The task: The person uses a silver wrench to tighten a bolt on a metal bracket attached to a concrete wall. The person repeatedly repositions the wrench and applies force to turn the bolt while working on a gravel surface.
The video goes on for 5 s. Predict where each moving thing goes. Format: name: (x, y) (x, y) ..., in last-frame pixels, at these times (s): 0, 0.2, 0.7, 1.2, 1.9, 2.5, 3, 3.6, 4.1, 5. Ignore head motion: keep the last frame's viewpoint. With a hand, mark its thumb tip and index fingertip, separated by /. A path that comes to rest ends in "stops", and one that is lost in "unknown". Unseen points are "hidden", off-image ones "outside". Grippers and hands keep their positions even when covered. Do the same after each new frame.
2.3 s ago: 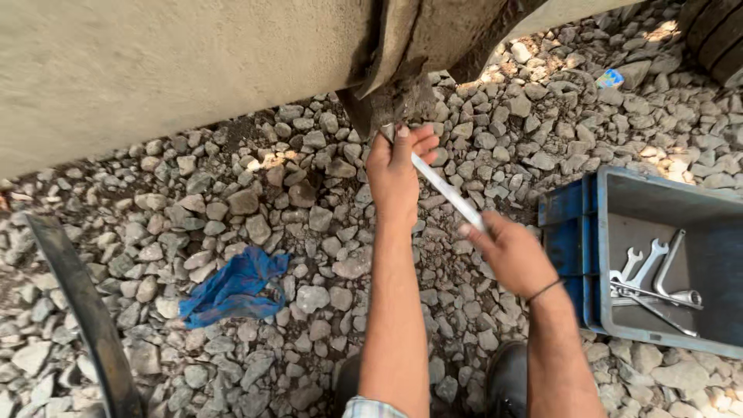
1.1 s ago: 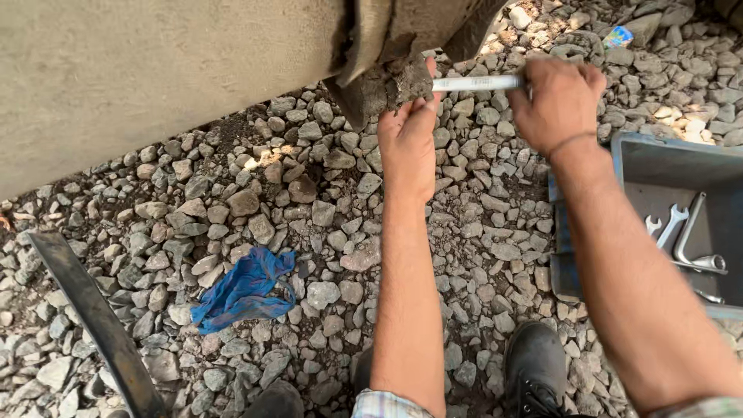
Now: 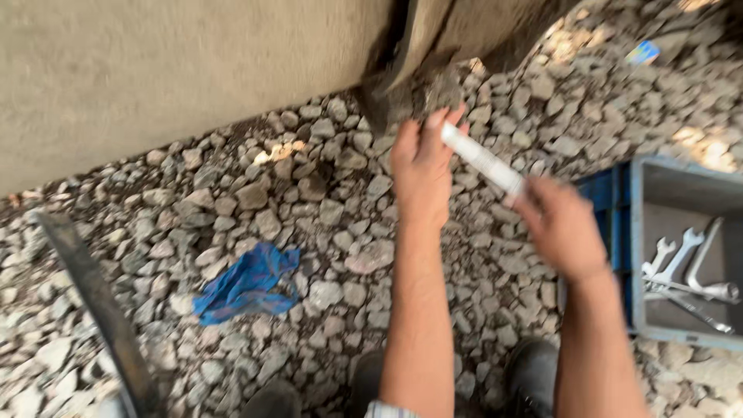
silver combination wrench: (497, 172) (514, 105) (521, 109) (454, 191) (504, 86) (514, 90) (504, 126) (472, 190) (512, 70) (523, 88)
left hand: (431, 115)/(439, 126) (438, 106)/(448, 101) (505, 111)/(490, 85) (429, 136)/(445, 144) (443, 107)/(449, 107) (450, 99)/(460, 96) (519, 102)/(513, 114) (439, 127)/(447, 119) (465, 104)/(470, 111) (510, 110)/(511, 88)
right hand: (508, 194)/(520, 179) (532, 123)/(537, 114) (521, 132)/(545, 122) (466, 238)/(468, 234) (516, 82)/(525, 86) (524, 88)/(537, 94) (508, 147)/(531, 146) (494, 237)/(497, 231) (545, 74)/(538, 77) (511, 108)/(530, 104)

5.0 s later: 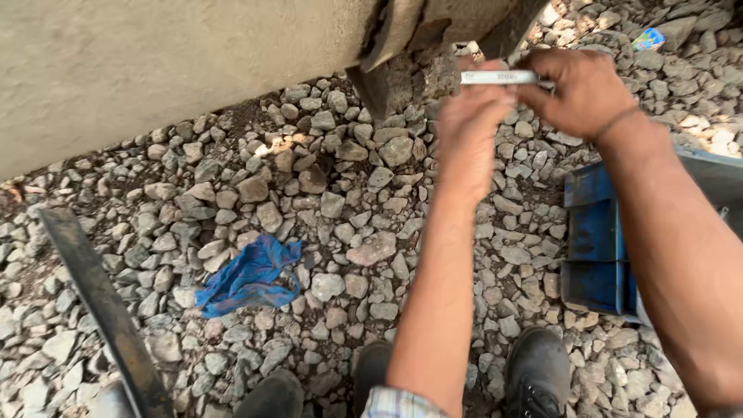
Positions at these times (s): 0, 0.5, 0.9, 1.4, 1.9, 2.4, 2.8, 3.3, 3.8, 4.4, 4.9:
silver combination wrench: (525, 77) (422, 167) (459, 171) (497, 59) (516, 103) (436, 173) (446, 178) (438, 181) (438, 179) (431, 168) (477, 83)
left hand: (511, 99)/(512, 76) (473, 131)/(471, 163) (417, 102)/(431, 92) (426, 112)/(416, 122) (381, 128)/(387, 108) (356, 77)/(381, 68) (348, 93)/(377, 85) (340, 89)/(363, 76) (334, 91)/(352, 79) (335, 90)/(357, 80) (336, 91)/(354, 71)
right hand: (513, 97)/(532, 93) (434, 204)/(452, 209) (472, 208)/(473, 199) (509, 64)/(517, 63) (518, 118)/(535, 112) (449, 216)/(457, 230) (451, 204)/(447, 210) (429, 165)/(425, 192) (429, 167)/(427, 196) (426, 160)/(432, 196) (458, 88)/(479, 92)

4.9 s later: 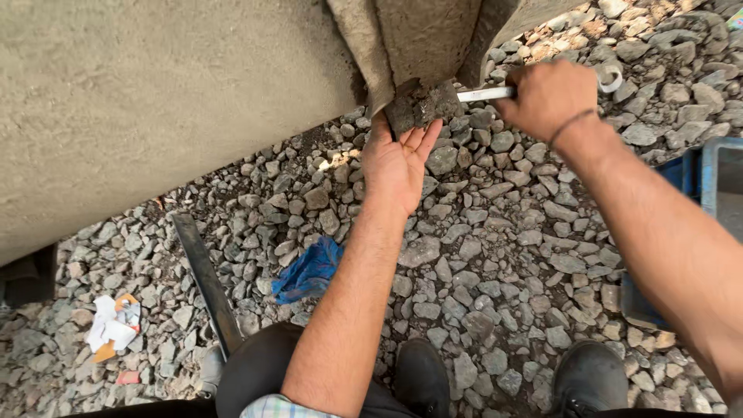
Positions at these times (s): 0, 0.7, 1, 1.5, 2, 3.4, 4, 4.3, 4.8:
silver combination wrench: (520, 91) (528, 114) (459, 183) (474, 179) (471, 174) (488, 161) (533, 87) (531, 89) (536, 98)
left hand: (379, 114)/(395, 95) (372, 101)/(398, 90) (382, 106)/(397, 91) (390, 114)/(414, 102) (384, 112)/(404, 99) (382, 110)/(404, 100) (384, 114)/(402, 99) (386, 115)/(396, 94) (384, 112)/(397, 95)
right hand: (499, 97)/(524, 99) (516, 126)/(548, 122) (470, 212)/(471, 225) (491, 198)/(475, 207) (481, 186)/(484, 208) (491, 174)/(503, 193) (529, 95)/(550, 92) (534, 104)/(562, 98) (532, 118)/(553, 115)

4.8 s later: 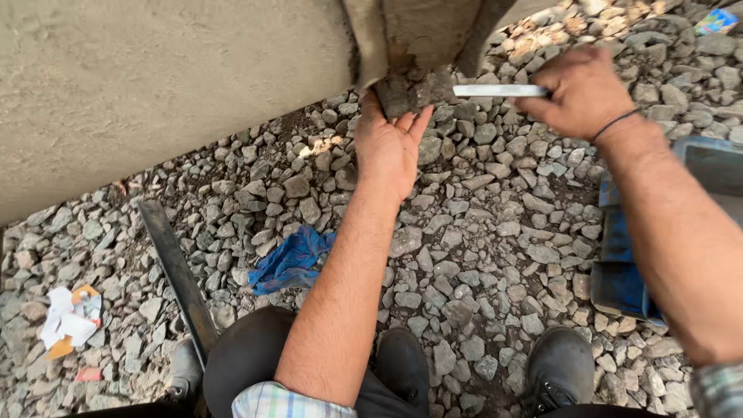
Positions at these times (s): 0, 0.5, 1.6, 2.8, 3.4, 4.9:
silver combination wrench: (520, 91) (443, 175) (474, 154) (485, 150) (491, 127) (507, 109)
left hand: (370, 97)/(384, 80) (371, 82)/(391, 69) (374, 98)/(396, 91) (397, 86)/(416, 67) (369, 92)/(396, 87) (369, 87)/(388, 74)
right hand: (516, 111)/(536, 109) (449, 192)/(467, 199) (490, 162)/(490, 179) (467, 180)/(528, 164) (507, 125)/(524, 143) (525, 93)/(533, 126)

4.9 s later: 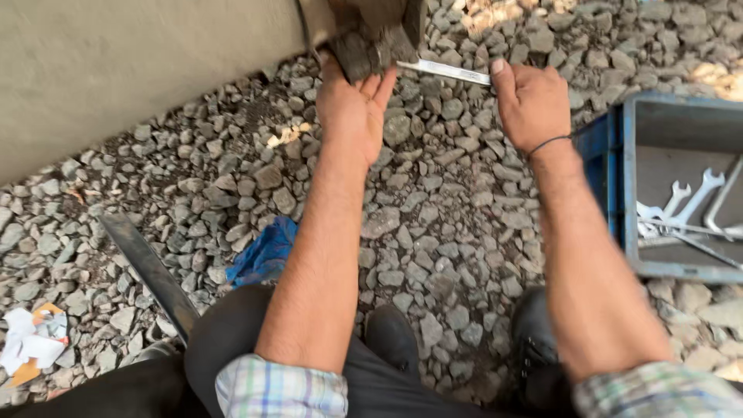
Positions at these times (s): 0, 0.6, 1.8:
silver combination wrench: (467, 75) (457, 118) (476, 57)
right hand: (482, 56)/(492, 91) (482, 122)/(484, 151) (484, 45)/(510, 76)

